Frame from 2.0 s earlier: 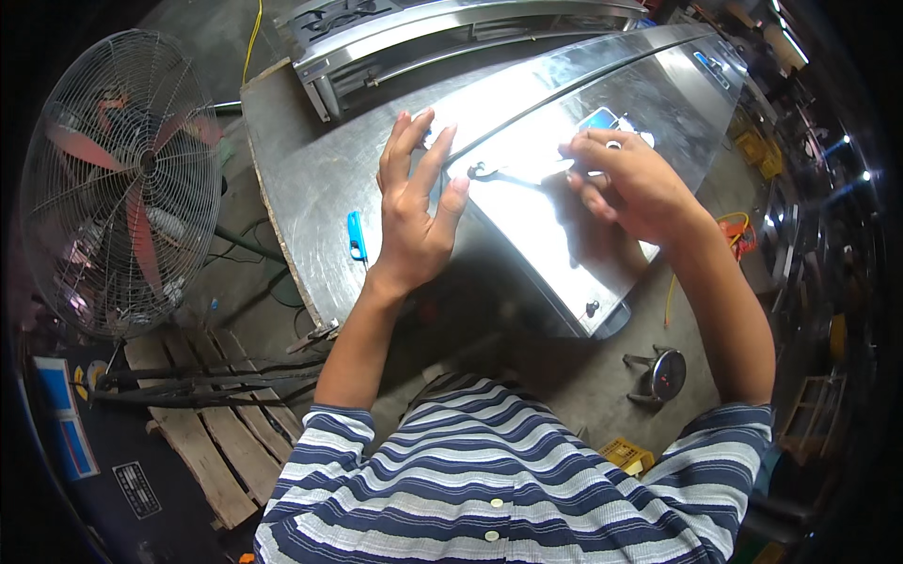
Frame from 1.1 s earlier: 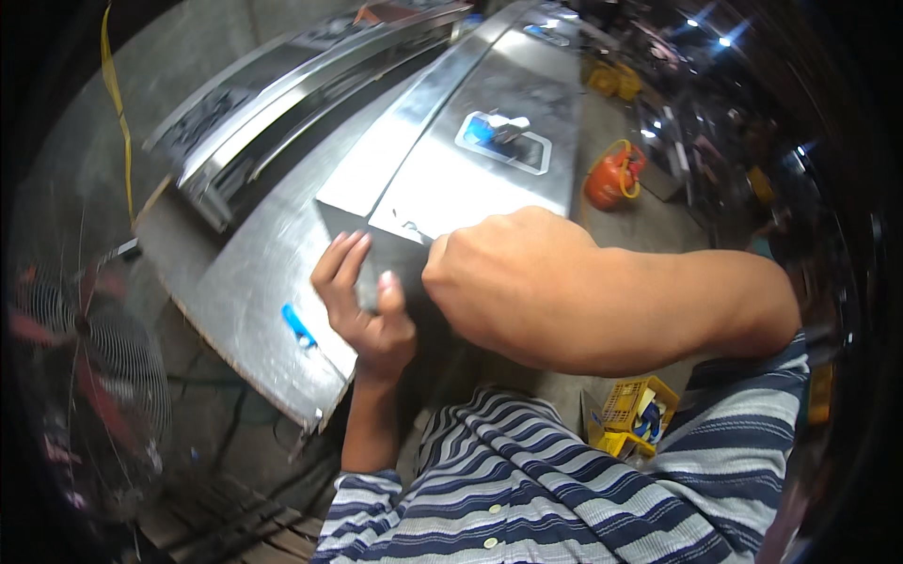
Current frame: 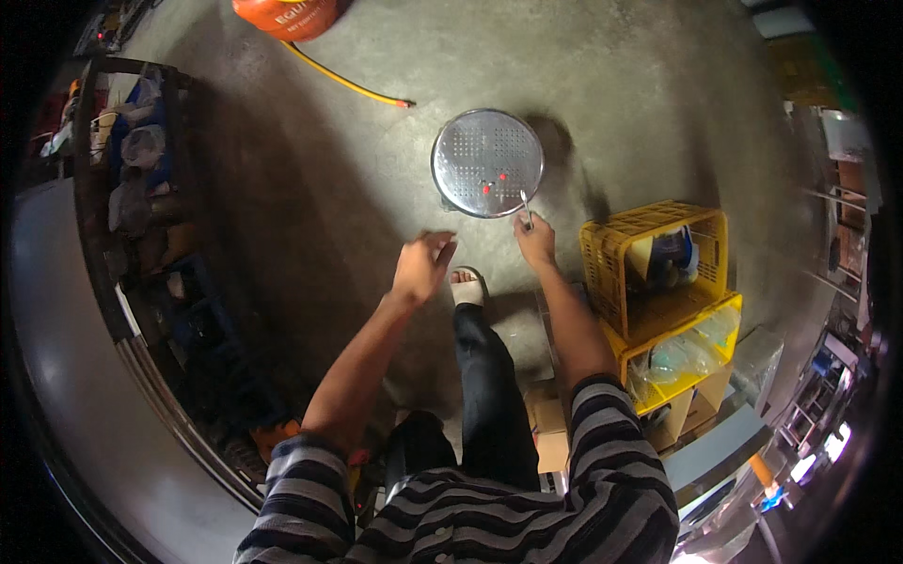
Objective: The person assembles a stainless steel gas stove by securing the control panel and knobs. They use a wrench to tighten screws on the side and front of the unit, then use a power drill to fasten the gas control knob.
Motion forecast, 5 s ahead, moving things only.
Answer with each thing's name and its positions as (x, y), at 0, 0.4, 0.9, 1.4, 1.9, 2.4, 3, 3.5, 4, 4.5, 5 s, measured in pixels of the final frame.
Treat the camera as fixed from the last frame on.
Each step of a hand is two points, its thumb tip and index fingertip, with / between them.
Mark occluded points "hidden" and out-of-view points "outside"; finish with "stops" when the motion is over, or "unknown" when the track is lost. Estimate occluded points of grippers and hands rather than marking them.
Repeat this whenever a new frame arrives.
silver combination wrench: (526, 210) (504, 200) (503, 194) (439, 149) hidden hidden hidden hidden hidden hidden hidden
left hand: (449, 245)/(448, 238) (482, 197)/(486, 187) (459, 187)/(458, 181) (108, 224)/(100, 214) unknown
right hand: (514, 222)/(518, 217) (497, 194)/(499, 182) (499, 192)/(501, 183) (422, 164)/(430, 166) unknown

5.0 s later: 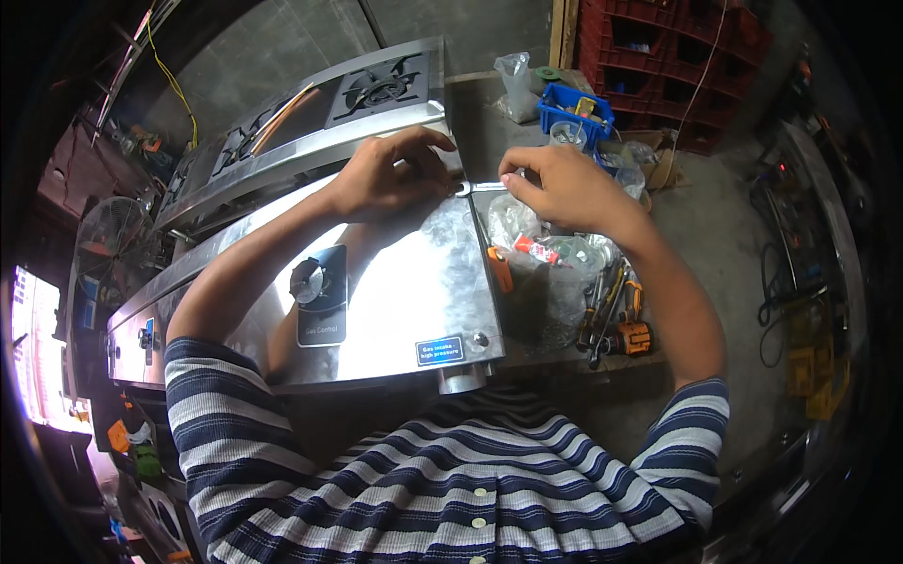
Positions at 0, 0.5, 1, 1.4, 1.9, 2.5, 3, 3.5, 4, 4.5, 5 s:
silver combination wrench: (498, 186) (515, 185) (544, 75) (386, 197) (536, 153) (501, 162) (487, 186) (473, 208) (446, 238) (382, 213) (380, 194)
small metal nut: (460, 188) (461, 179) (455, 180) (451, 180) (445, 181) (439, 186) (435, 191) (453, 194) (453, 193) hidden hidden
left hand: (437, 191)/(449, 152) (435, 200)/(457, 168) (351, 173)/(362, 145) (252, 218)/(251, 190) (445, 188)/(440, 181) (442, 194)/(436, 184) (429, 204)/(427, 192) (435, 213)/(450, 193) (422, 202)/(454, 196) (429, 179)/(444, 190) (431, 141)/(437, 138)
right hand: (511, 182)/(511, 179) (530, 180)/(531, 183) (497, 86)/(535, 154) (362, 221)/(413, 250) (511, 156)/(518, 209) (520, 161)/(508, 176) (499, 185)/(503, 184) (496, 232)/(494, 214) (464, 280)/(454, 266) (375, 239)/(388, 228) (365, 217)/(369, 191)

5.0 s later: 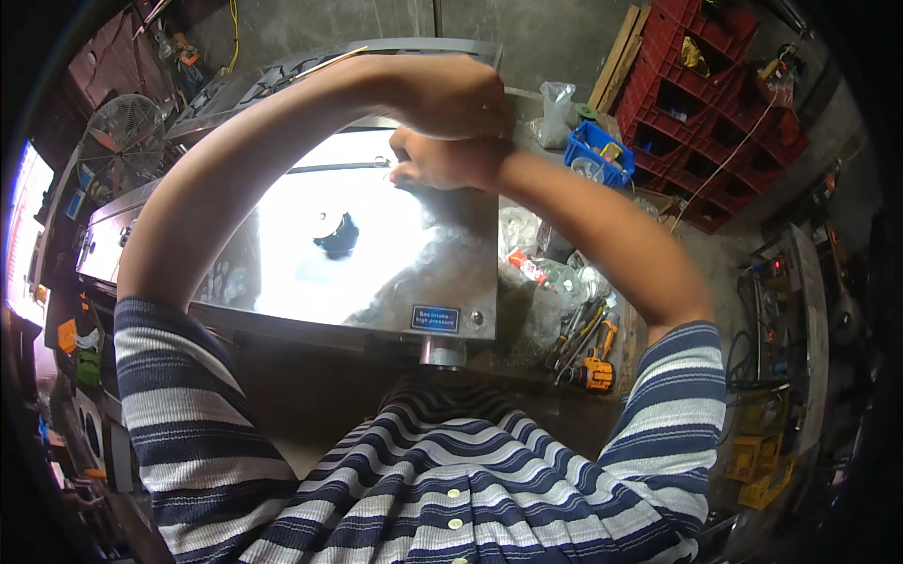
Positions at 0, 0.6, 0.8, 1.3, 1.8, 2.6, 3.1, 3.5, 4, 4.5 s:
silver combination wrench: (413, 161) (449, 146) (481, 89) (604, 159) (598, 229) (607, 244) (588, 277) (578, 289) (529, 296) hidden
small metal nut: hidden (480, 188) (477, 190) (468, 196) (460, 184) (468, 184) stops
small metal nut: hidden hidden hidden hidden hidden hidden hidden (481, 309) (455, 316) hidden
left hand: (486, 125)/(490, 126) (458, 222)/(466, 204) (469, 205)/(487, 185) (456, 193)/(449, 187) (447, 193)/(440, 179) (498, 289)/(489, 265) (497, 319)/(491, 302) (460, 322)/(466, 310) (444, 312)/(439, 303) (434, 271)/(442, 254)
right hand: (393, 177)/(403, 155) (399, 120)/(413, 114) (453, 48)/(463, 60) (620, 110)/(617, 124) (621, 183)/(618, 190) (629, 253)/(619, 246) (609, 280)/(600, 272) (600, 291)/(587, 280) (555, 310)/(536, 301) (518, 59)/(538, 144)

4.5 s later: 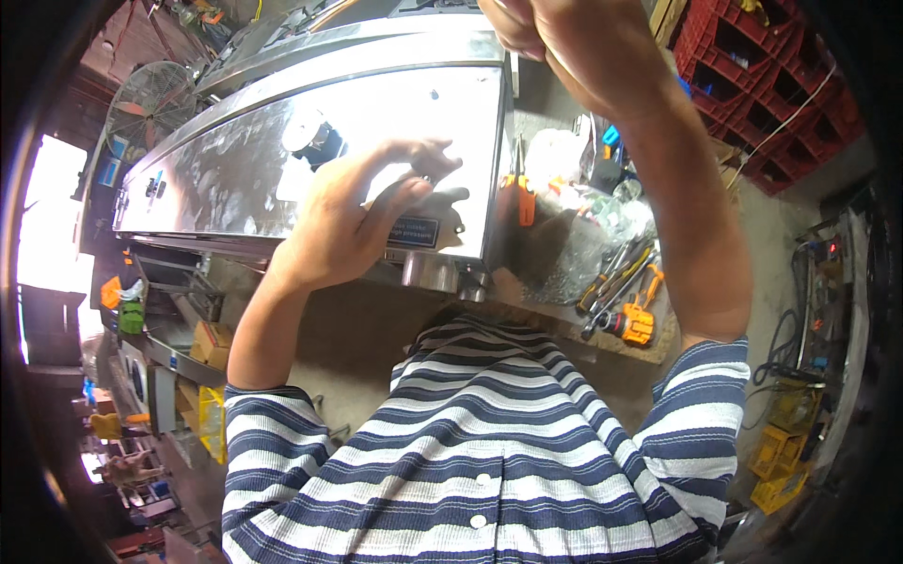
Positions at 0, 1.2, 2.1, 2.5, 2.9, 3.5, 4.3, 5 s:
silver combination wrench: hidden hidden (570, 178) (597, 159) (548, 242) (545, 255) (529, 261) (537, 254)
left hand: (421, 180)/(433, 160) (450, 202)/(463, 169) (303, 204)/(302, 176) (222, 262)/(216, 249) (200, 230)/(217, 213) (219, 227)/(227, 215) (218, 230)/(222, 225) (212, 241)/(218, 229)
right hand: outside/(518, 4) (409, 12)/(464, 58) (554, 172)/(524, 176) (567, 154)/(547, 138) (522, 250)/(524, 202) (511, 269)/(508, 192) (479, 299)/(481, 208) (479, 303)/(487, 215)

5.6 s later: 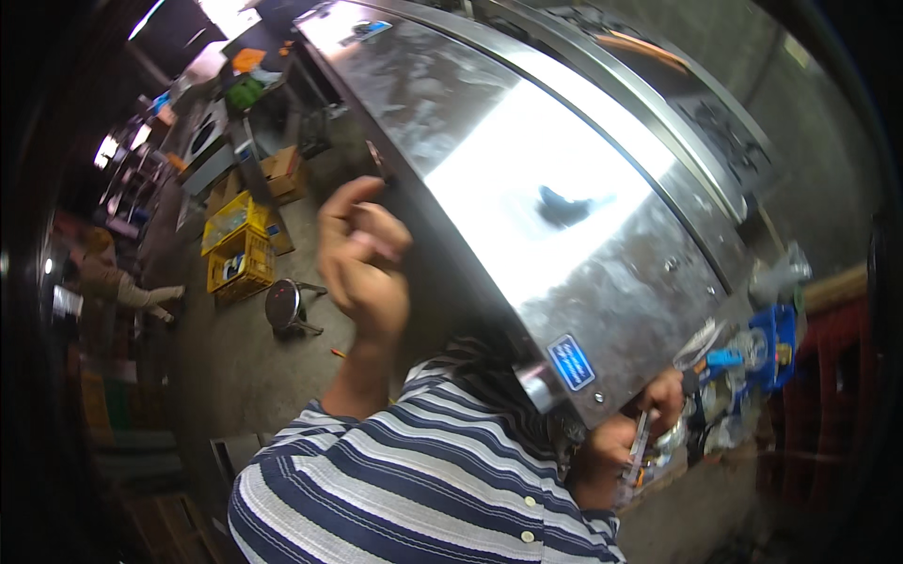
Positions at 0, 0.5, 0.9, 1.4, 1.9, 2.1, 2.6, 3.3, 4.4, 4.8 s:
silver combination wrench: (639, 444) (666, 509) (662, 499) (619, 501) (708, 483) (704, 462) (671, 394) (672, 413) (624, 419) (612, 424)
small metal nut: hidden (665, 407) (638, 403) (610, 399) (587, 395) (584, 388) (586, 378) (577, 366) (583, 362) (594, 370)
left hand: (352, 229)/(365, 181) (648, 406)/(677, 275) (663, 384)/(654, 247) (611, 382)/(627, 374) (575, 387)/(598, 384) (564, 384)/(595, 383) (566, 369)/(598, 371) (562, 362)/(588, 363) (575, 355)/(603, 355) (579, 350)/(597, 360)
right hand: (618, 463)/(670, 377) (659, 406)/(688, 381) (638, 379)/(660, 357) (600, 389)/(638, 371) (689, 432)/(728, 403) (683, 427)/(717, 391) (680, 424)/(665, 405) (678, 431)/(670, 422) (631, 440)/(643, 433) (611, 456)/(623, 438)

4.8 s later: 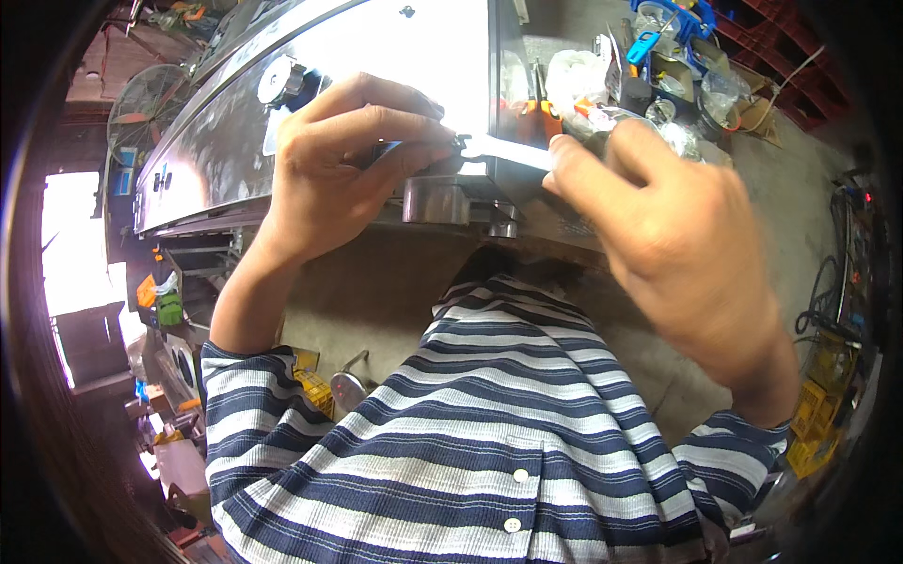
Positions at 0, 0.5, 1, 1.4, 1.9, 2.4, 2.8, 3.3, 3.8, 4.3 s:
silver combination wrench: (533, 158) (621, 210) (584, 177) (523, 117) (514, 99) (540, 53) (638, 85) (636, 197) (581, 190) (496, 177)
small metal nut: (461, 144) (589, 120) (593, 117) (596, 115) (600, 111) (573, 110) (576, 110) (611, 111) (625, 122) hidden
left hand: (428, 148)/(442, 132) (537, 143)/(588, 123) (649, 114)/(640, 112) (672, 95)/(637, 61) (604, 200)/(608, 158) (573, 172)/(592, 120) (563, 149)/(592, 119) (587, 125)/(594, 114) (523, 105)/(565, 81) (479, 162)/(497, 66)
right hand: (587, 188)/(562, 155) (617, 253)/(608, 206) (589, 207)/(590, 192) (519, 142)/(517, 121) (484, 128)/(456, 104) (508, 32)/outside (655, 65)/(672, 66) (634, 240)/(658, 247) (549, 288)/(551, 260) (471, 232)/(491, 176)

